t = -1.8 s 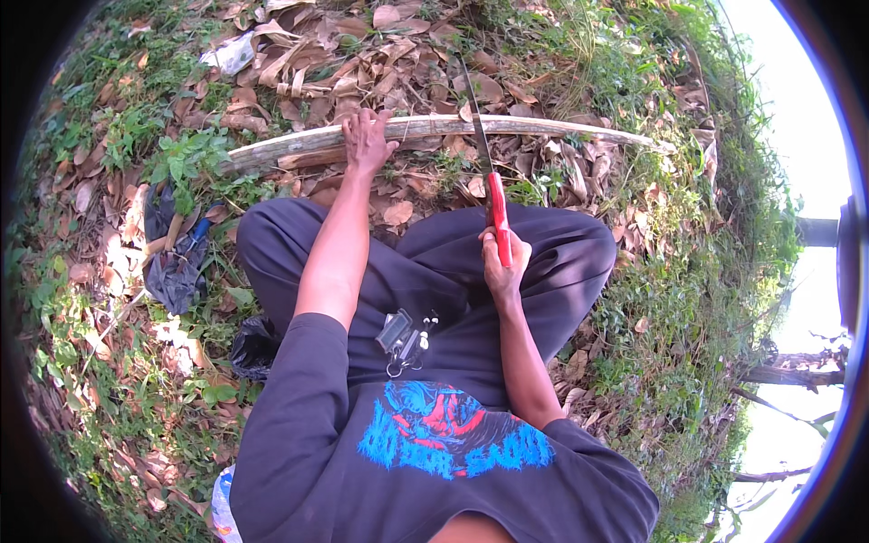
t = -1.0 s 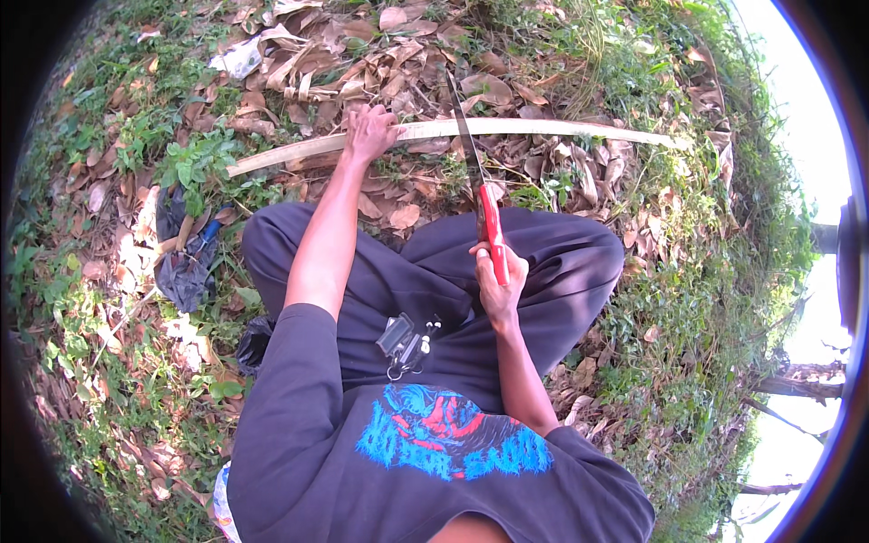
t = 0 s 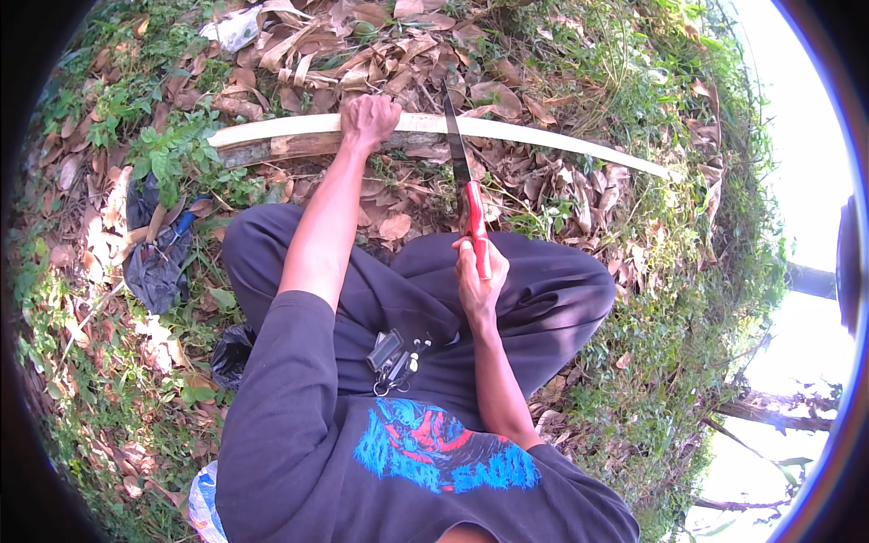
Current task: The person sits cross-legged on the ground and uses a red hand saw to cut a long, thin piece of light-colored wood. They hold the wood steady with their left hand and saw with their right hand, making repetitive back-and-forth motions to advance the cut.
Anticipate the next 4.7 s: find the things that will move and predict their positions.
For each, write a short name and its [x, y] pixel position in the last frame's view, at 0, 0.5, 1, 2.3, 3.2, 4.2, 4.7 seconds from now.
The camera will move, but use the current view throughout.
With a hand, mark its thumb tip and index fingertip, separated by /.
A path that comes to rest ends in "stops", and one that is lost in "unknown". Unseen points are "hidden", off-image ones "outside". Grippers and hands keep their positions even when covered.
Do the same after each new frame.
red-handled hand saw: [466, 182] [459, 185] [471, 192] [465, 186] [477, 202] [473, 195] [475, 164]
right hand: [464, 242]/[456, 246] [451, 244]/[445, 255] [470, 255]/[460, 266] [463, 251]/[455, 262] [476, 267]/[467, 281] [474, 259]/[465, 270] [476, 225]/[466, 235]

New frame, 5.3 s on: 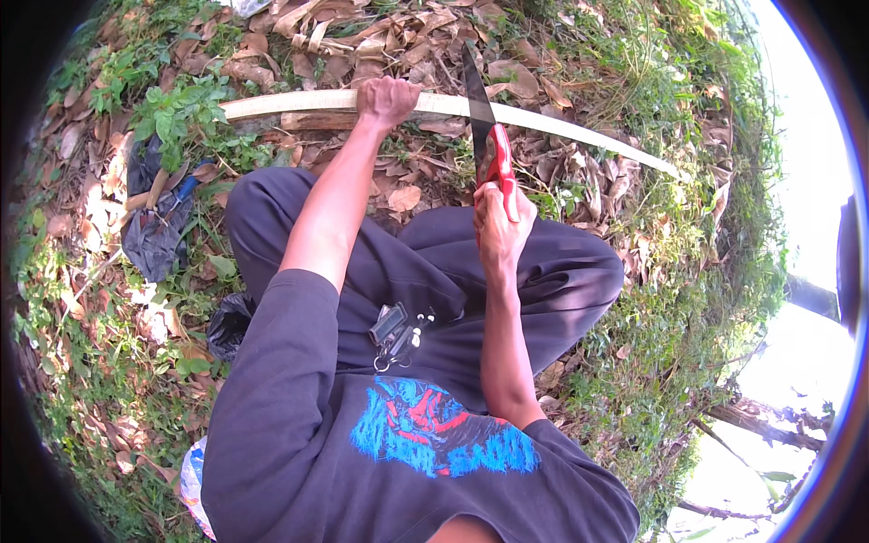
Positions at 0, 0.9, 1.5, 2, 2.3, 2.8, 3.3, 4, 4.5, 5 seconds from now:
red-handled hand saw: [489, 129] [480, 143] [481, 136] [483, 119] [477, 114] [477, 127] [476, 138] [484, 148] [479, 124] [492, 137]
left hand: [415, 81]/[394, 94] [405, 86]/[395, 99] [414, 84]/[394, 105] [398, 83]/[392, 94] [401, 81]/[395, 93] [404, 81]/[390, 95] [403, 82]/[391, 97] [396, 78]/[388, 91] [405, 92]/[396, 96] [406, 81]/[394, 94]
right hand: [489, 185]/[477, 195] [475, 204]/[465, 212] [475, 194]/[467, 200] [480, 174]/[471, 183] [474, 168]/[467, 177] [477, 184]/[468, 191] [472, 198]/[463, 206] [473, 212]/[463, 219] [473, 178]/[463, 186] [481, 199]/[472, 205]

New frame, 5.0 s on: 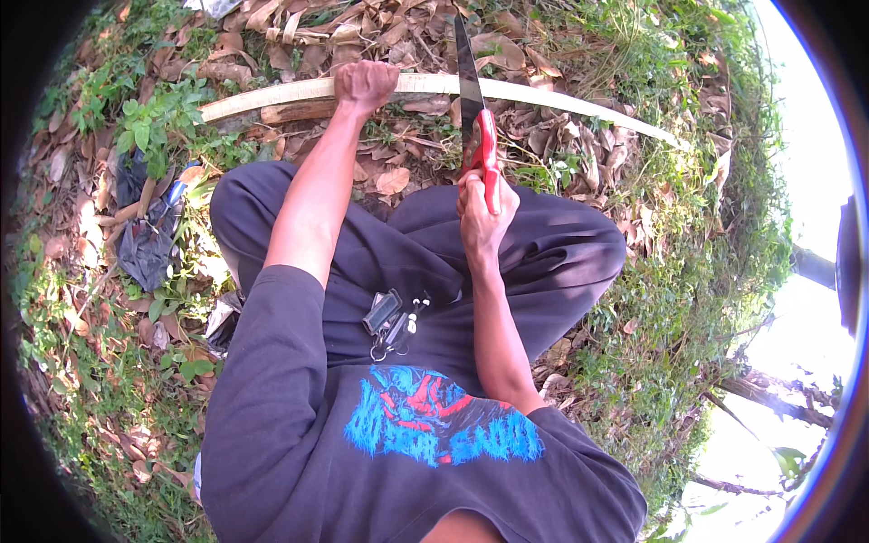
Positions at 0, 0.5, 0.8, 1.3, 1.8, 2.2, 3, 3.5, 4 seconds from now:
red-handled hand saw: [478, 113] [458, 96] [458, 89] [459, 115] [464, 103] [459, 138] [462, 102] stops
long pale wood strip: [443, 84] [434, 84] [434, 83] [434, 82] [435, 80] [438, 86] [415, 78] [407, 74] [405, 72]
left hand: [388, 64]/[377, 78] [386, 64]/[373, 82] [383, 66]/[376, 79] [388, 63]/[374, 85] [387, 63]/[374, 85] [385, 68]/[371, 84] [375, 62]/[355, 76] [369, 60]/[349, 69] [369, 57]/[350, 68]
right hand: [471, 177]/[462, 184] [452, 155]/[449, 164] [452, 144]/[450, 155] [449, 178]/[445, 185] [460, 161]/[458, 173] [447, 198]/[447, 208] [444, 164]/[448, 174] [453, 160]/[453, 169] [450, 167]/[451, 170]

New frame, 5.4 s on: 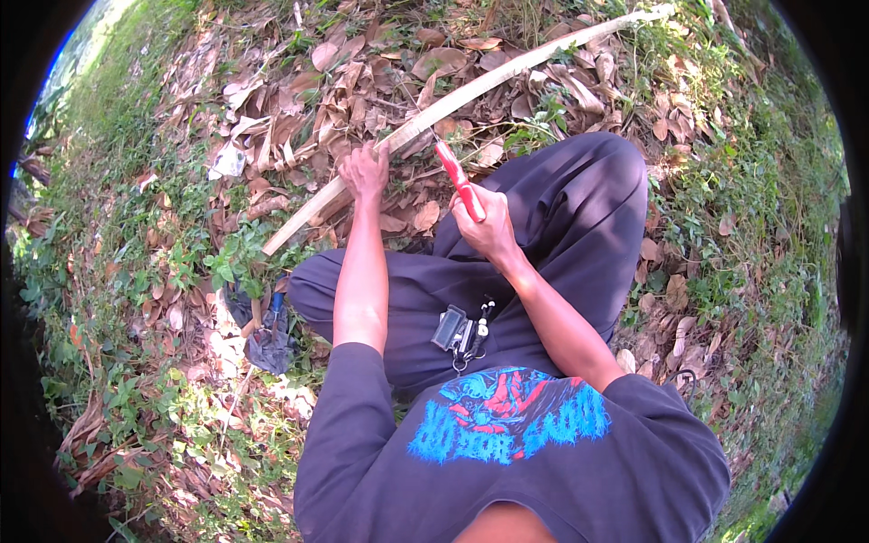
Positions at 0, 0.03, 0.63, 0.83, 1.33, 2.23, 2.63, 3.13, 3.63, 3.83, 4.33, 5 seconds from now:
red-handled hand saw: [440, 145] [439, 143] [433, 150] [429, 143] [430, 151] [423, 150] [440, 162] [434, 155] [427, 159] [423, 135] [416, 137] [410, 141]
right hand: [459, 201]/[460, 205] [458, 201]/[460, 204] [461, 196]/[460, 205] [458, 185]/[454, 195] [457, 202]/[456, 207] [453, 200]/[451, 208] [474, 209]/[471, 219] [466, 200]/[463, 211] [455, 211]/[457, 218] [451, 178]/[456, 186] [442, 181]/[452, 188] [430, 191]/[442, 197]

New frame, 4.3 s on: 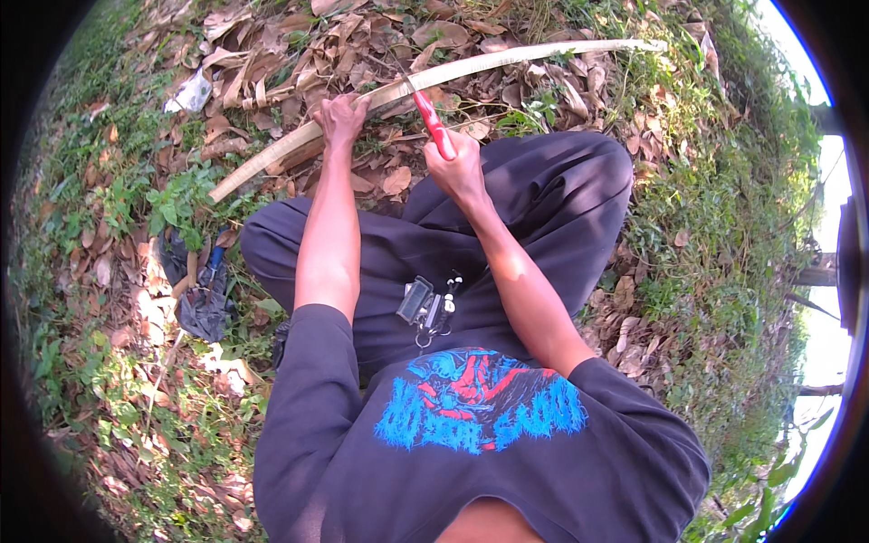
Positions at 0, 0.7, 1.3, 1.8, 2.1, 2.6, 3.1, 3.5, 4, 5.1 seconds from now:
red-handled hand saw: [417, 95] [412, 97] [423, 111] [419, 113] [423, 124] [433, 111] [440, 112] [427, 104] stops
long pale wood strip: [403, 87] [393, 88] [396, 89] [391, 89] [385, 83] [393, 86] [405, 87] [401, 89] [410, 90] [410, 83]
keychain bunch with buckle: [426, 307] [426, 307] [426, 307] [426, 307] [426, 307] [426, 307] [426, 307] [426, 307] [426, 307] [380, 405]
left hand: [369, 99]/[354, 96] [376, 104]/[350, 98] [374, 105]/[348, 99] [366, 102]/[343, 98] [363, 97]/[340, 91] [366, 101]/[344, 96] [374, 107]/[352, 100] [371, 105]/[348, 98] [381, 105]/[359, 98] [366, 399]/[361, 397]
right hand: [433, 144]/[440, 154] [420, 152]/[430, 160] [431, 163]/[439, 177] [418, 168]/[425, 180] [422, 179]/[430, 193] [436, 165]/[450, 179] [452, 167]/[459, 183] [441, 158]/[445, 171] [440, 140]/[448, 155] [442, 153]/[442, 165]

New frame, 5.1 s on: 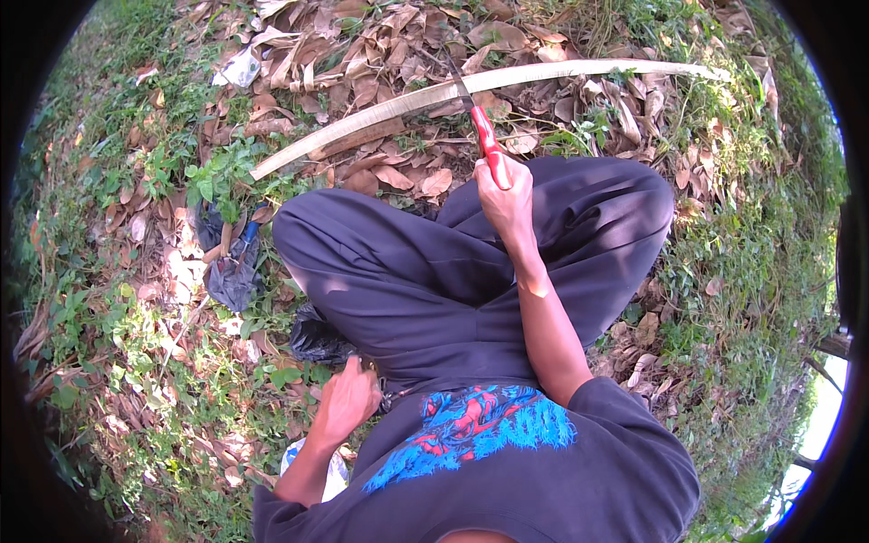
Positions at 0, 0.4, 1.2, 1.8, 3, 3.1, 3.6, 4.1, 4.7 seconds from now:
red-handled hand saw: [474, 109] [483, 111] [474, 104] [470, 107] [469, 111] [466, 93] stops
keychain bunch with buckle: [383, 399] [373, 385] [373, 385] [373, 385] [373, 385] [373, 385] [373, 385] hidden hidden
left hand: [372, 390]/[368, 387] [366, 161]/[352, 155] [431, 103]/[418, 96] [429, 98]/[419, 94] [421, 100]/[412, 94] [422, 102]/[415, 96] [427, 102]/[420, 97] [431, 105]/[424, 99] [435, 101]/[427, 97]
right hand: [482, 163]/[482, 176] [492, 164]/[498, 180] [486, 159]/[485, 170] [478, 161]/[482, 173] [471, 168]/[476, 181] [472, 140]/[475, 149] [479, 142]/[485, 155] [483, 140]/[487, 153] [473, 140]/[480, 154]

